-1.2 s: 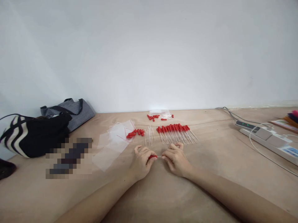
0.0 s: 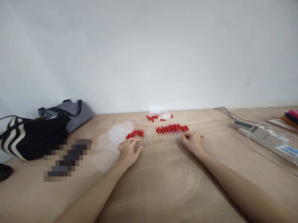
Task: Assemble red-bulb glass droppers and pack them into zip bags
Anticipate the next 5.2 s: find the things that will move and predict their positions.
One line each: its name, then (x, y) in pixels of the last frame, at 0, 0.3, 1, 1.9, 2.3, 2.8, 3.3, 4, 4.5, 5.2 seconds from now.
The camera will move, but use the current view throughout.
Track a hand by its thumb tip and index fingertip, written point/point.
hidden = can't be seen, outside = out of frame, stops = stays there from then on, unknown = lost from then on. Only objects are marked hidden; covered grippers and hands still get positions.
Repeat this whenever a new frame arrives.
red rubber bulb: hidden hidden (132, 135) (150, 152) (151, 153) (152, 151) (154, 153) stops
clear glass dropper tube: hidden hidden (153, 137) (168, 153) (168, 149) (163, 153) (162, 156) stops
left hand: (141, 147)/(140, 143) (140, 146)/(140, 143) (135, 136)/(134, 136) (152, 152)/(152, 152) (152, 153)/(153, 153) (153, 153)/(154, 153) (154, 153)/(157, 153) (154, 155)/(159, 156) (155, 156)/(158, 159) (156, 156)/(156, 157)
right hand: (182, 135)/(182, 140) (183, 136)/(183, 138) (155, 136)/(157, 137) (177, 152)/(180, 154) (169, 152)/(168, 150) (167, 152)/(166, 155) (163, 158)/(162, 159) (166, 158)/(162, 160) (166, 156)/(162, 159) (162, 157)/(161, 156)

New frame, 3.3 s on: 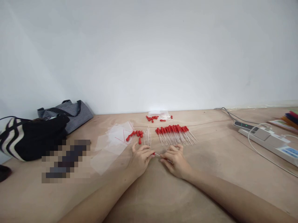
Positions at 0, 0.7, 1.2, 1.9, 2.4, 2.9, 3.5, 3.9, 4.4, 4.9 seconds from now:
red rubber bulb: (153, 154) (154, 157) (154, 158) (152, 156) (153, 160) (151, 140) (154, 132) stops
clear glass dropper tube: (162, 157) (162, 158) (161, 158) (162, 157) (161, 160) (160, 147) (159, 145) (158, 143) stops
red rubber bulb: (140, 141) (140, 141) (140, 141) (140, 141) (140, 141) (140, 141) (140, 141) (138, 140) (150, 152) (156, 157)
clear glass dropper tube: hidden hidden hidden hidden hidden hidden (150, 138) (150, 137) (165, 150) (169, 157)
left hand: (153, 154)/(156, 154) (154, 156)/(158, 158) (154, 157)/(157, 160) (155, 157)/(155, 159) (156, 160)/(156, 163) (145, 146)/(144, 138) (137, 140)/(136, 140) (139, 142)/(138, 143) (148, 154)/(150, 153) (155, 159)/(158, 154)
right hand: (162, 159)/(161, 160) (166, 159)/(162, 162) (165, 158)/(161, 161) (161, 158)/(160, 157) (161, 159)/(161, 161) (162, 150)/(159, 146) (154, 140)/(155, 142) (151, 140)/(153, 140) (164, 150)/(166, 151) (170, 158)/(166, 152)

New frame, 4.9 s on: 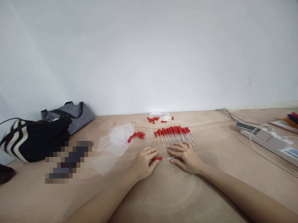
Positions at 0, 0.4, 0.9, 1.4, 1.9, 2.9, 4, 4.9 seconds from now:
red rubber bulb: (158, 159) (159, 156) (158, 155) (158, 155) (159, 159) (154, 155) (156, 134) hidden
clear glass dropper tube: (170, 159) (169, 156) (167, 157) (166, 156) (167, 160) (165, 156) (159, 142) hidden
left hand: (157, 160)/(160, 155) (158, 157)/(161, 158) (157, 155)/(161, 156) (158, 155)/(161, 155) (160, 158)/(161, 161) (157, 157)/(158, 156) (137, 143)/(136, 139) (129, 141)/(129, 138)
right hand: (172, 159)/(168, 153) (172, 156)/(169, 158) (170, 158)/(169, 161) (174, 158)/(164, 155) (171, 158)/(165, 158) (167, 156)/(165, 157) (161, 140)/(161, 144) (152, 132)/(153, 133)

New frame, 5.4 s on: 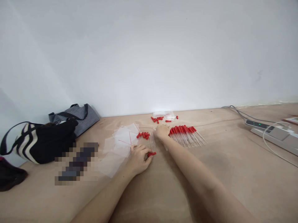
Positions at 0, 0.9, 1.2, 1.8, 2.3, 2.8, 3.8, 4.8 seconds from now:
red rubber bulb: (152, 154) (157, 154) (160, 153) (159, 154) (160, 161) (162, 158) (163, 160) (159, 135)
clear glass dropper tube: (155, 136) (171, 156) (174, 152) (170, 156) (171, 159) (171, 158) (172, 160) (164, 143)
left hand: (150, 156)/(152, 156) (156, 155)/(159, 156) (158, 156)/(162, 155) (160, 155)/(162, 156) (163, 160)/(164, 163) (164, 158)/(164, 159) (166, 160)/(166, 162) (141, 142)/(140, 138)
right hand: (156, 130)/(158, 129) (174, 157)/(173, 158) (177, 153)/(176, 155) (173, 157)/(170, 158) (175, 158)/(171, 161) (171, 159)/(170, 158) (172, 158)/(173, 161) (170, 140)/(170, 142)

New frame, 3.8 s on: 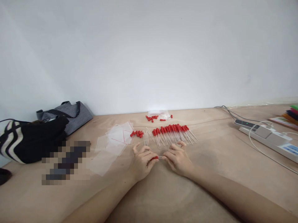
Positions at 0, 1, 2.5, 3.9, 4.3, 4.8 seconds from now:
red rubber bulb: (155, 158) (152, 134) stops
clear glass dropper tube: (164, 158) (157, 142) hidden (159, 141) stops
red rubber bulb: (132, 135) (132, 136) (142, 153) (151, 151) (153, 152) (154, 156)
clear glass dropper tube: hidden hidden (152, 136) (164, 151) (163, 153) (162, 156)
left hand: (158, 159)/(158, 160) (134, 141)/(134, 137) (142, 153)/(142, 155) (151, 152)/(153, 153) (153, 154)/(154, 154) (154, 155)/(158, 155)
right hand: (164, 156)/(165, 159) (163, 139)/(164, 141) (156, 138)/(157, 139) (168, 151)/(167, 153) (166, 153)/(164, 155) (165, 158)/(162, 158)

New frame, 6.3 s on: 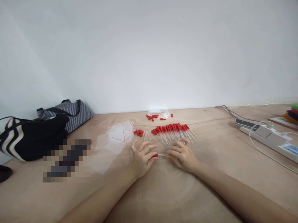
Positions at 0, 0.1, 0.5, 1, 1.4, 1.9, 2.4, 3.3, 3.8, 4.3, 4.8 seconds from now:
red rubber bulb: (155, 155) (155, 157) (174, 129) hidden hidden hidden hidden hidden hidden hidden hidden
clear glass dropper tube: (165, 155) (165, 155) (179, 137) hidden hidden hidden hidden hidden hidden hidden hidden
red rubber bulb: hidden hidden hidden hidden hidden hidden (137, 133) (151, 151) (156, 155) (155, 154) (155, 157)
clear glass dropper tube: hidden hidden hidden hidden hidden (148, 132) (148, 134) (172, 147) (166, 155) stops
left hand: (158, 156)/(158, 157) (158, 157)/(158, 158) (161, 166)/(161, 147) (163, 171)/(164, 152) (163, 171)/(164, 152) (141, 143)/(144, 140) (137, 134)/(139, 134) (148, 152)/(153, 146) (158, 156)/(161, 156) (158, 155)/(160, 154) (157, 156)/(159, 160)
right hand: (168, 155)/(166, 155) (168, 155)/(167, 156) (177, 135)/(176, 136) (170, 134)/(170, 134) (153, 135)/(153, 137) (150, 132)/(151, 133) (151, 132)/(150, 132) (178, 149)/(172, 149) (170, 156)/(168, 157) (169, 157)/(168, 159) (170, 157)/(165, 159)

